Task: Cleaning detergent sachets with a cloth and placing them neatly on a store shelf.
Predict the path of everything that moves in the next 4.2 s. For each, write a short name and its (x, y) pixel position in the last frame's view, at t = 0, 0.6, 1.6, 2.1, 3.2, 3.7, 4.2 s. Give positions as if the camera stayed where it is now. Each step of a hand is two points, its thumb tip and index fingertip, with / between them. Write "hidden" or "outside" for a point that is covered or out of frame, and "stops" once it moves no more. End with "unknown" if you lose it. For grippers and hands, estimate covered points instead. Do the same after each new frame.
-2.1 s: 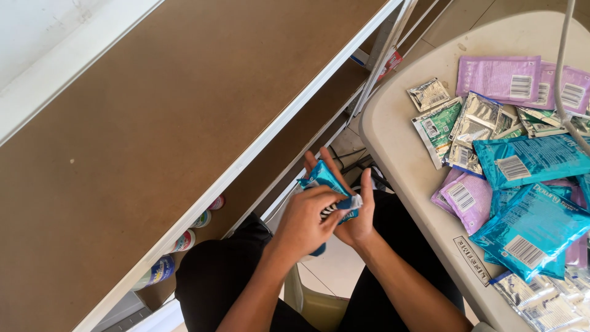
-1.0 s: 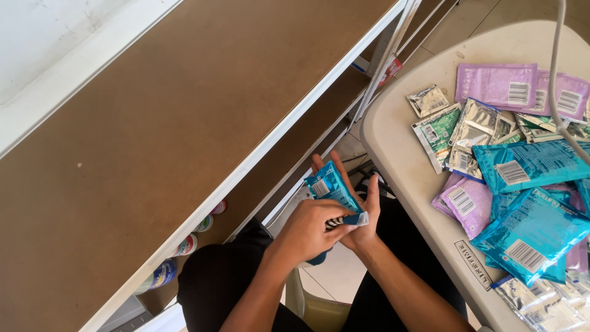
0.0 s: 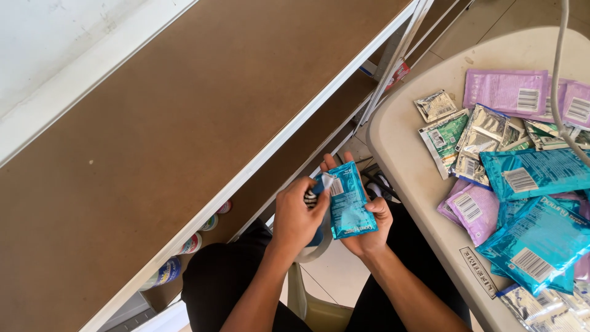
blue and white striped cloth: (314, 197) (305, 190) (330, 199) (321, 198) (336, 210) (351, 219) (361, 222)
teal Downy sachet: (348, 200) (343, 204) (345, 209) (344, 210) (336, 204) (343, 193) (341, 195)
left hand: (330, 194)/(322, 193) (317, 188)/(314, 184) (334, 201)/(337, 190) (324, 199)/(330, 189) (341, 212)/(345, 202) (355, 222)/(358, 212) (362, 218)/(369, 215)
right hand: (368, 211)/(346, 153) (366, 212)/(336, 175) (360, 213)/(327, 176) (361, 215)/(331, 173) (361, 190)/(323, 171) (382, 177)/(339, 154) (385, 178)/(337, 164)

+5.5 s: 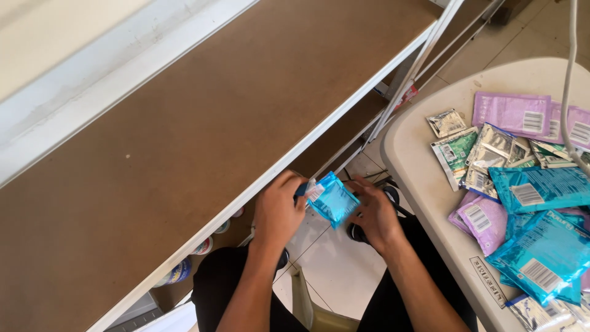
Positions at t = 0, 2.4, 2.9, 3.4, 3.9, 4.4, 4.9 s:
blue and white striped cloth: (302, 191) hidden hidden (337, 251) (331, 251) (315, 254) (326, 263)
teal Downy sachet: (333, 199) outside outside hidden hidden hidden hidden
right hand: (367, 191)/(353, 179) outside outside unknown

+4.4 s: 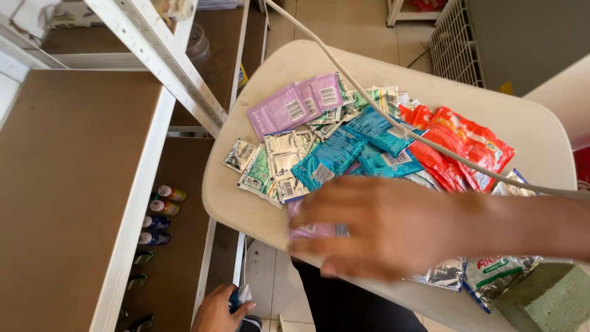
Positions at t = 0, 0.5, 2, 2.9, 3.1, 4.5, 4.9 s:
blue and white striped cloth: (239, 297) (251, 297) (201, 301) (153, 300) (160, 296) (162, 293) (174, 298)
teal Downy sachet: (329, 159) (329, 159) (238, 291) (181, 269) (196, 269) (201, 266) (192, 264)
left hand: (252, 306)/(237, 296) (265, 304)/(251, 294) (207, 287)/(191, 269) (145, 279)/(134, 276) (149, 279)/(143, 276) (159, 271)/(158, 268) (165, 272)/(164, 271)
right hand: (325, 265)/(298, 242) (379, 147)/(360, 105) (222, 261)/(212, 243) (179, 247)/(156, 262) (188, 257)/(173, 272) (185, 248)/(173, 269) (186, 240)/(156, 258)

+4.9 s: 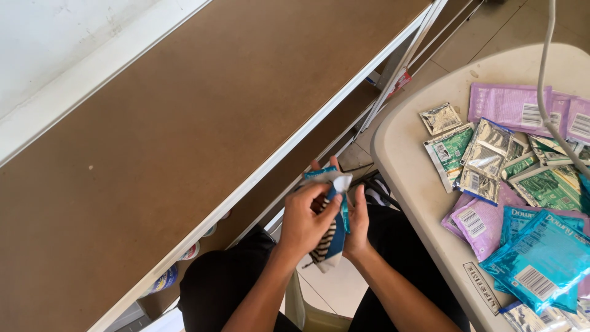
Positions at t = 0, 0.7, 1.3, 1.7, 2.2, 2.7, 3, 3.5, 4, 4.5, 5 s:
blue and white striped cloth: (330, 221) (319, 205) (319, 201) (330, 195) (339, 194) (340, 197) (341, 201) (340, 198) (325, 188) (334, 213) (340, 237)
teal Downy sachet: (341, 203) (337, 208) (335, 210) (338, 184) (336, 176) (336, 175) (335, 178) (330, 178) (338, 206) (326, 179) (335, 184)
left hand: (340, 195)/(336, 193) (323, 177)/(322, 178) (324, 174)/(323, 173) (347, 208)/(352, 204) (352, 212)/(359, 210) (348, 218)/(354, 216) (348, 222)/(352, 219) (349, 215)/(354, 214) (337, 184)/(333, 181) (343, 193)/(338, 198) (352, 214)/(344, 222)
right hand: (367, 183)/(323, 174) (359, 192)/(327, 174) (359, 191)/(323, 172) (379, 175)/(337, 151) (381, 160)/(341, 163) (378, 173)/(336, 153) (387, 176)/(330, 158) (374, 178)/(331, 158) (370, 189)/(339, 168) (365, 183)/(343, 158) (370, 179)/(347, 154)

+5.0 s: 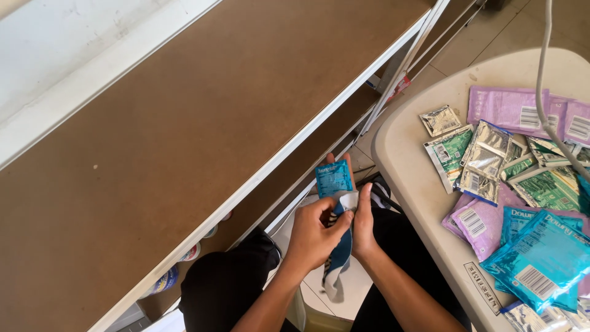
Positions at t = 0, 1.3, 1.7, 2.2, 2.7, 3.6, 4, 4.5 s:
blue and white striped cloth: (339, 236) (328, 209) (328, 208) (335, 229) (303, 170) (309, 169) (318, 181) (336, 199)
teal Downy sachet: (335, 184) (341, 201) (345, 199) (348, 195) (335, 210) (337, 211) (342, 200) (348, 183)
left hand: (351, 214)/(344, 222) (331, 184)/(328, 189) (332, 181)/(328, 190) (336, 203)/(331, 210) (323, 182)/(333, 179) (317, 188)/(328, 180) (334, 196)/(335, 191) (337, 215)/(340, 213)
right hand: (370, 178)/(346, 153) (344, 199)/(341, 164) (361, 195)/(338, 182) (372, 188)/(350, 177) (352, 194)/(324, 194) (362, 190)/(329, 192) (372, 177)/(326, 179) (388, 163)/(347, 163)

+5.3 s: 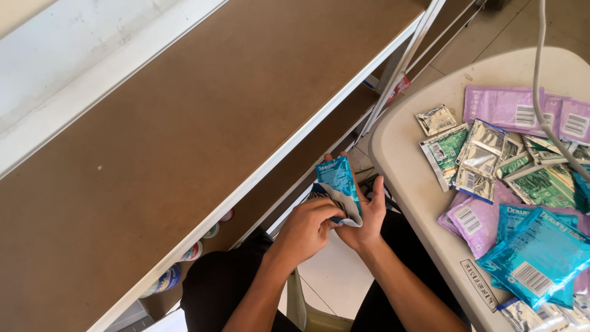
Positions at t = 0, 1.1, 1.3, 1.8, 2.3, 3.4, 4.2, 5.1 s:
blue and white striped cloth: (336, 203) (336, 199) (339, 202) (313, 176) (308, 169) (324, 186) (335, 202) (297, 169)
teal Downy sachet: (338, 183) (338, 181) (331, 180) (331, 206) (329, 207) (333, 195) (332, 181) (321, 211)
left hand: (338, 219)/(342, 220) (338, 216)/(341, 214) (349, 218)/(350, 215) (326, 184)/(329, 183) (314, 182)/(319, 180) (336, 198)/(338, 199) (343, 218)/(347, 220) (307, 185)/(308, 180)
right hand: (396, 175)/(331, 167) (387, 174)/(340, 153) (378, 180)/(326, 172) (357, 190)/(323, 185) (354, 194)/(323, 187) (365, 170)/(324, 169) (378, 170)/(330, 159) (337, 214)/(312, 195)

